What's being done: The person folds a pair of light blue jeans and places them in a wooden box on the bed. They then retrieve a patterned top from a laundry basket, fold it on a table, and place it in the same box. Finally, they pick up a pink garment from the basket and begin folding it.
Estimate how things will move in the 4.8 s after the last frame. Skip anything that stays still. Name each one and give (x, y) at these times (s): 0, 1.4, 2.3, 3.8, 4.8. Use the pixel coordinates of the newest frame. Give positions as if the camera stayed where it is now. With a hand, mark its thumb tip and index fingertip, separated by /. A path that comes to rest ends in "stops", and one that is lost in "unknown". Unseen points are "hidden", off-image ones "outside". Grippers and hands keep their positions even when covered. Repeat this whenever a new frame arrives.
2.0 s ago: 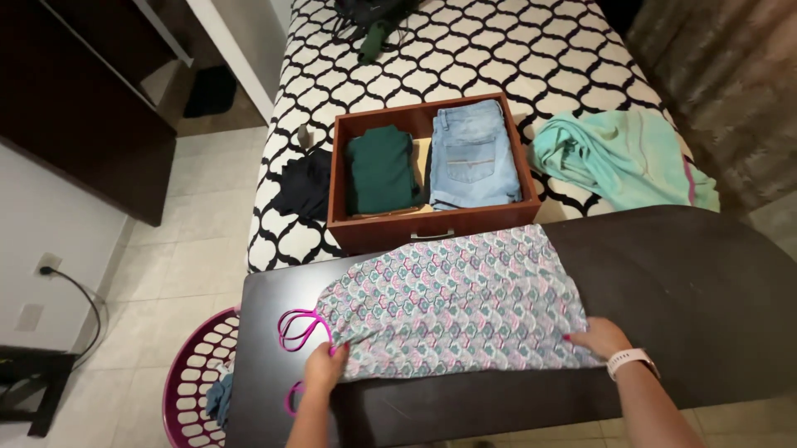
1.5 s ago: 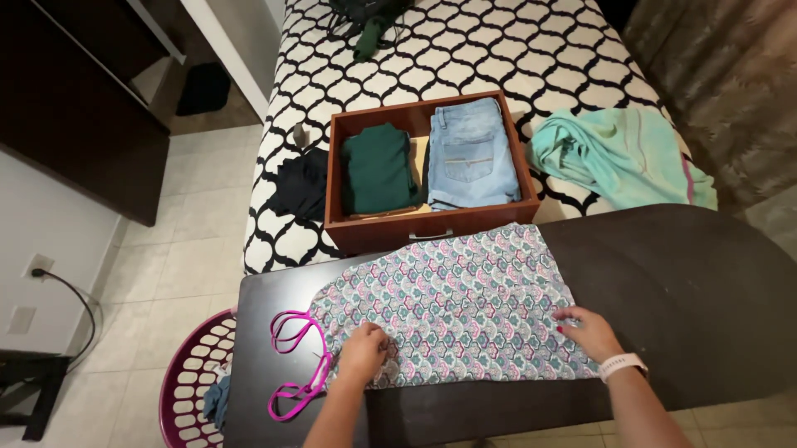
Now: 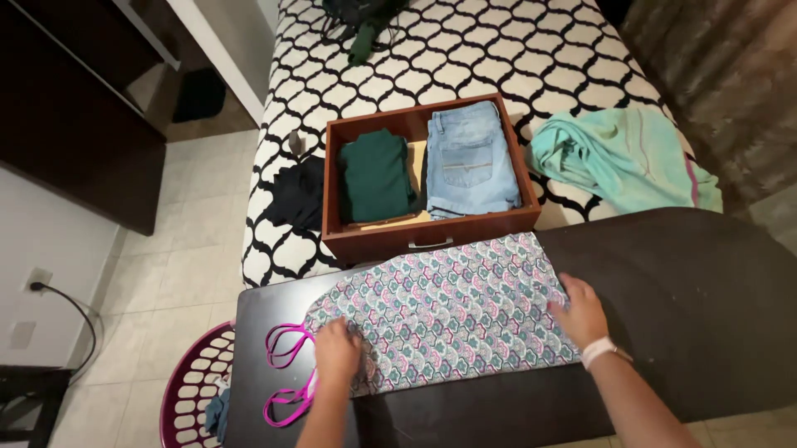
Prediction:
patterned top with pink straps: (446, 316) (460, 350) (466, 368) (461, 369) (450, 369)
left hand: (354, 340)/(347, 330) (384, 315)/(385, 301) (367, 331)/(366, 324) (471, 336)/(472, 335) (410, 335)/(414, 331)
right hand: (550, 307)/(558, 279) (527, 278)/(524, 258) (567, 311)/(558, 303) (583, 320)/(577, 307) (576, 320)/(583, 311)

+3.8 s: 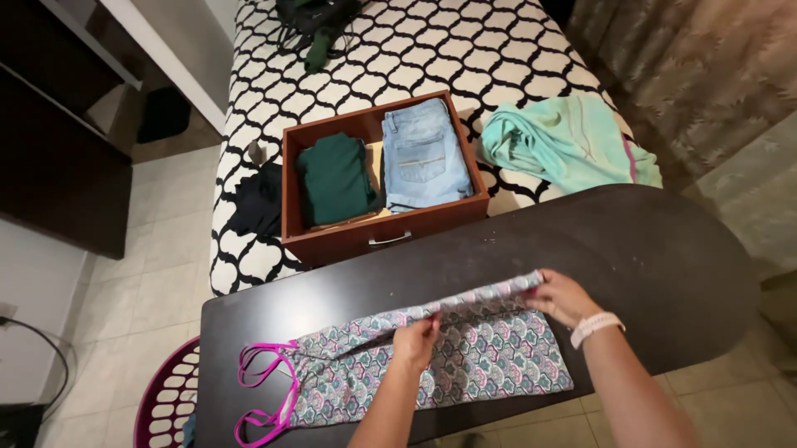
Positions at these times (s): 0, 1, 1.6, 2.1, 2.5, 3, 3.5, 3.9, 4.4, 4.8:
patterned top with pink straps: (423, 355) (416, 358) (415, 362) (424, 361) (427, 353) (425, 353) (425, 350) (430, 351) (442, 344) (442, 347)
left hand: (433, 323)/(434, 322) (377, 329)/(380, 325) (381, 358)/(374, 360) (335, 363)/(310, 361) (362, 358)/(343, 338) (281, 402)/(261, 388) (264, 406)/(267, 407) (295, 371)/(298, 362) (337, 385)/(294, 368) (346, 366)/(345, 356)
right hand: (531, 295)/(524, 284) (531, 298)/(536, 289) (527, 315)/(533, 309) (461, 348)/(461, 317) (452, 341)/(450, 311) (348, 338)/(348, 323) (281, 371)/(283, 370) (333, 356)/(328, 357) (364, 359)/(355, 353) (360, 363)/(358, 355)

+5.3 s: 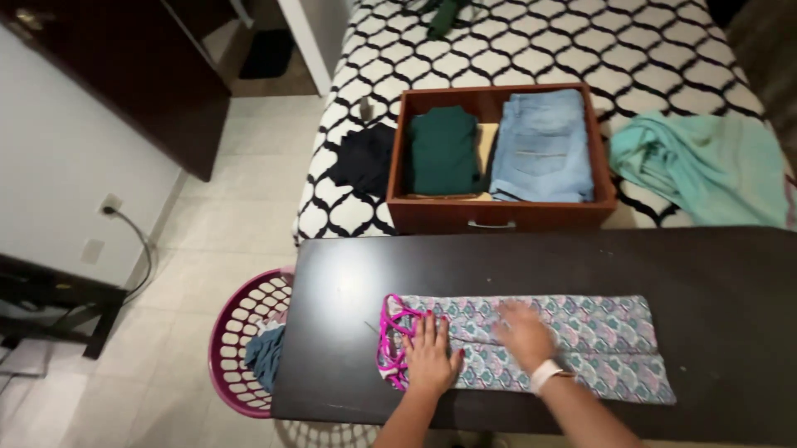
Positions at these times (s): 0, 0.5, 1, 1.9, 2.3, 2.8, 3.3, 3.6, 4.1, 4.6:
patterned top with pink straps: (517, 346) (505, 342) (501, 345) (476, 344) (478, 342) (459, 340) (440, 333) (435, 337) (434, 328) (461, 342)
left hand: (459, 349)/(444, 319) (467, 343)/(451, 315) (570, 348)/(571, 333) (527, 352)/(529, 341) (535, 351)/(539, 330) (533, 337)/(508, 310) (423, 349)/(429, 312) (392, 342)/(377, 330) (411, 335)/(410, 333) (423, 327)/(426, 317)
right hand: (494, 327)/(493, 310) (614, 333)/(628, 321) (625, 337)/(629, 346) (547, 334)/(546, 306) (555, 335)/(550, 311) (537, 356)/(523, 321) (443, 344)/(446, 306) (415, 357)/(412, 323) (438, 363)/(425, 328) (494, 303)/(483, 303)

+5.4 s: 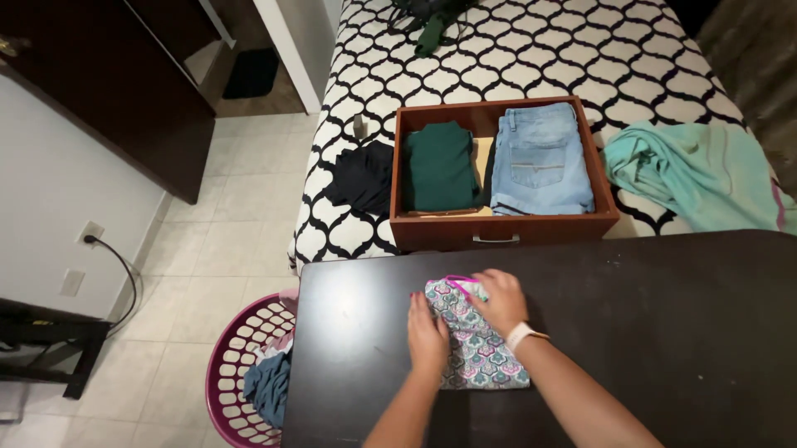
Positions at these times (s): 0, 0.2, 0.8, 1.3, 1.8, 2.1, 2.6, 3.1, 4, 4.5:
left hand: (441, 322)/(424, 296) (481, 375)/(482, 349) (480, 367)/(477, 342) (462, 326)/(449, 297) (441, 300)/(437, 290) (451, 299)/(441, 293) (449, 302)/(438, 296) (467, 316)/(458, 302) (444, 307)/(434, 294) (450, 320)/(444, 323)
right hand: (470, 297)/(474, 275) (441, 307)/(439, 291) (472, 266)/(467, 256) (504, 312)/(509, 287) (491, 303)/(499, 290) (490, 301)/(493, 292) (500, 299)/(502, 297) (492, 321)/(492, 302) (498, 298)/(506, 283) (500, 325)/(497, 321)

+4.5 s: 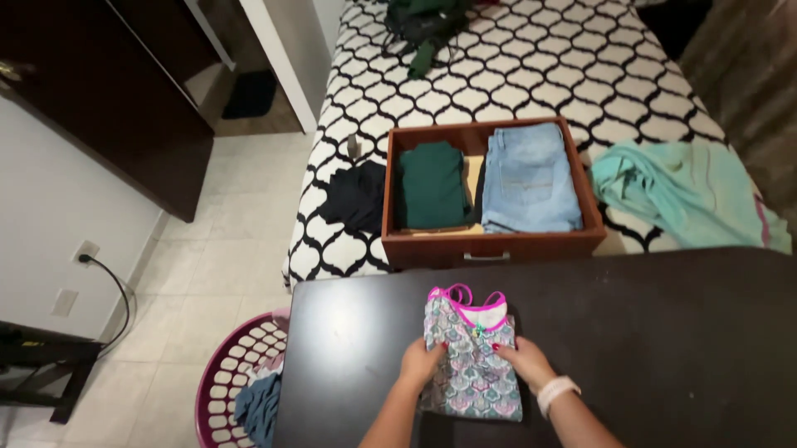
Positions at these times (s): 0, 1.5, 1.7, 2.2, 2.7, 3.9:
patterned top with pink straps: (471, 356) (439, 203) (442, 186) (435, 183) (432, 190) (430, 176)
left hand: (444, 344)/(438, 347) (410, 202)/(415, 194) (413, 186)/(417, 178) (420, 188)/(419, 169) (433, 211)/(415, 189) (427, 208)/(430, 194)
right hand: (494, 349)/(492, 345) (460, 201)/(467, 184) (461, 184)/(468, 169) (448, 185)/(457, 165) (429, 194)/(435, 177) (440, 201)/(432, 190)

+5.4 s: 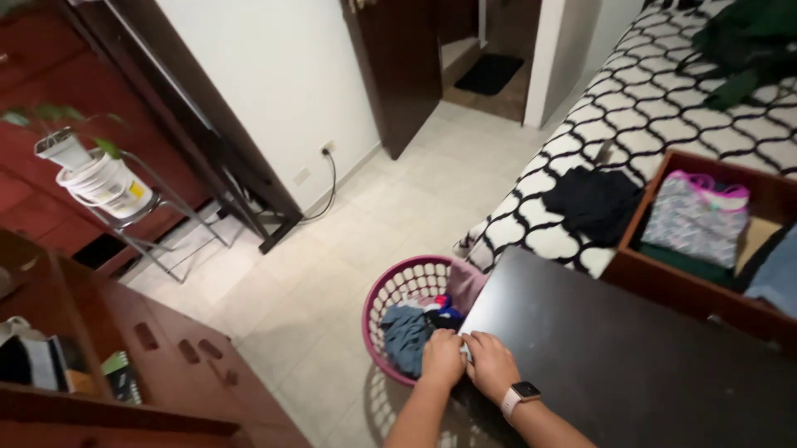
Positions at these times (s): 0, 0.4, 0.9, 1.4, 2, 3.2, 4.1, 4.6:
pink garment with white stripe: (464, 285) (464, 285) (464, 285) (464, 285) (475, 289) (437, 221) (582, 293) (621, 348)
left hand: (462, 351)/(459, 346) (414, 369)/(414, 360) (406, 361)/(409, 361) (413, 331)/(418, 327) (443, 308)/(449, 303) (441, 210)/(442, 207) (589, 254)/(599, 263) (728, 391)/(716, 389)
right hand: (465, 358)/(463, 337) (415, 378)/(416, 354) (410, 362)/(412, 362) (423, 331)/(425, 327) (468, 296)/(476, 297) (445, 230)/(450, 213) (666, 252)/(648, 248) (733, 408)/(766, 387)

